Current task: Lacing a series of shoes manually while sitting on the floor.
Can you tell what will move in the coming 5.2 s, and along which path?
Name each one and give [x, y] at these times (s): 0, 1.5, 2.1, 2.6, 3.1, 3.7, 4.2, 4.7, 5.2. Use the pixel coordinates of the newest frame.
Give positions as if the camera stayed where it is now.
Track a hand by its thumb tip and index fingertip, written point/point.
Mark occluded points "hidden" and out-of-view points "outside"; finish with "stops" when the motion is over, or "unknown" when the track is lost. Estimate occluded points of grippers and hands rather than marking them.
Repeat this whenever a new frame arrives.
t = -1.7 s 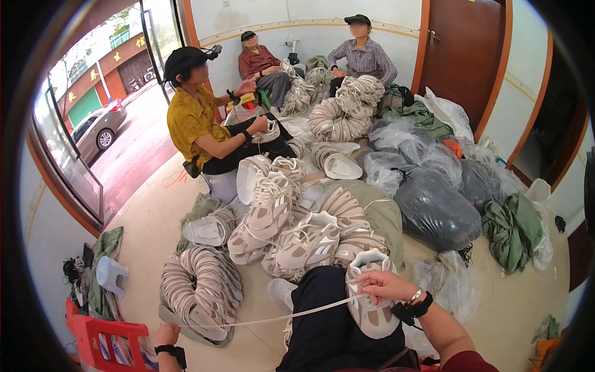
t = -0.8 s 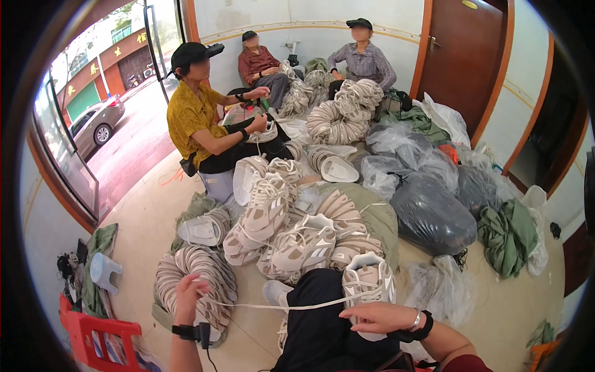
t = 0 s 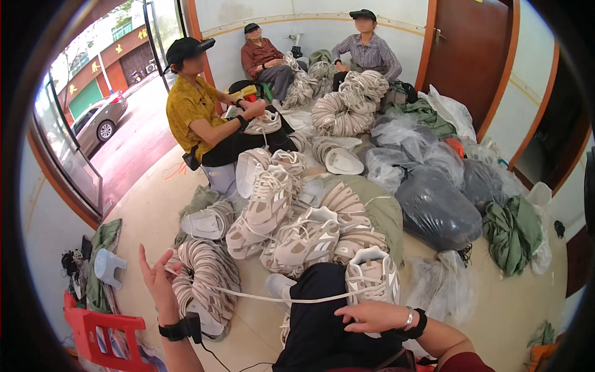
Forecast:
flat cream shoelace: [284, 300] [335, 320] [298, 296] [299, 295] [306, 290] [336, 319] [337, 317] [389, 278] [400, 277]
left hand: [161, 261]/[142, 245] [320, 283]/[322, 279] [350, 289]/[349, 288] [353, 290]/[349, 290] [353, 294]/[353, 290] [352, 292]/[353, 275] [351, 292]/[351, 275] [356, 301]/[350, 292] [336, 293]/[336, 293]
right hand: [349, 327]/[338, 311] [376, 308]/[371, 294] [372, 294]/[372, 290] [372, 290]/[370, 283] [372, 290]/[367, 285] [369, 286]/[363, 286] [361, 288]/[362, 288] [430, 267]/[426, 265] [497, 247]/[494, 242]

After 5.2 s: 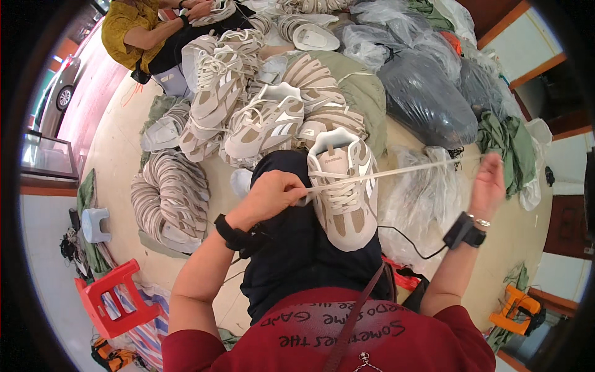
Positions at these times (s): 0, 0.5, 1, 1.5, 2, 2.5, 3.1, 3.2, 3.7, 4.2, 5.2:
flat cream shoelace: [381, 174] [379, 189] [359, 179] [367, 174] [386, 173] [396, 220] [308, 231] [292, 226] [298, 203] [275, 198] [274, 195]
left hand: [301, 191]/[302, 192] [317, 200]/[315, 186] [312, 188]/[311, 183] [316, 190]/[314, 184] [317, 187]/[315, 181] [370, 221]/[375, 209] [271, 237]/[274, 235] [258, 227]/[262, 227] [253, 211]/[249, 192] [324, 249]/[325, 233] [312, 227]/[310, 222]
right hand: [501, 166]/[498, 159] [460, 183]/[468, 172] [369, 181]/[374, 182] [418, 159]/[417, 161] [443, 164]/[445, 163] [446, 241]/[449, 235] [408, 229]/[406, 226] [405, 222]/[407, 221] [359, 223]/[361, 218] [328, 247]/[328, 242] [343, 228]/[338, 217]

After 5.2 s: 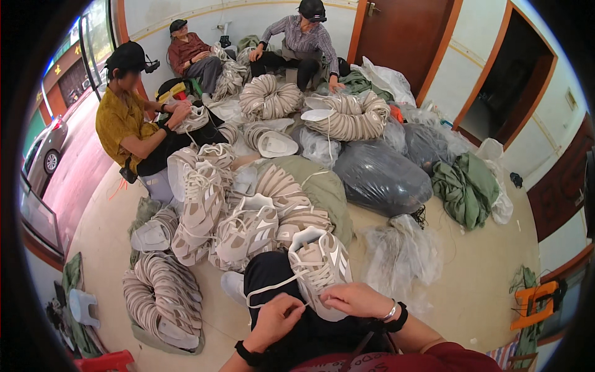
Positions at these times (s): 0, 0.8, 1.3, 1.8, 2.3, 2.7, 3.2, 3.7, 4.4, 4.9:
left hand: [302, 309]/[300, 305] [295, 296]/[294, 296] stops

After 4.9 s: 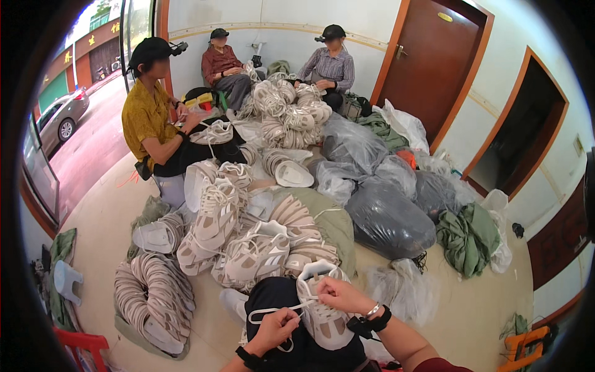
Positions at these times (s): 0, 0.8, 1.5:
right hand: [321, 298]/[321, 294] [313, 292]/[311, 283] [303, 278]/[305, 276]

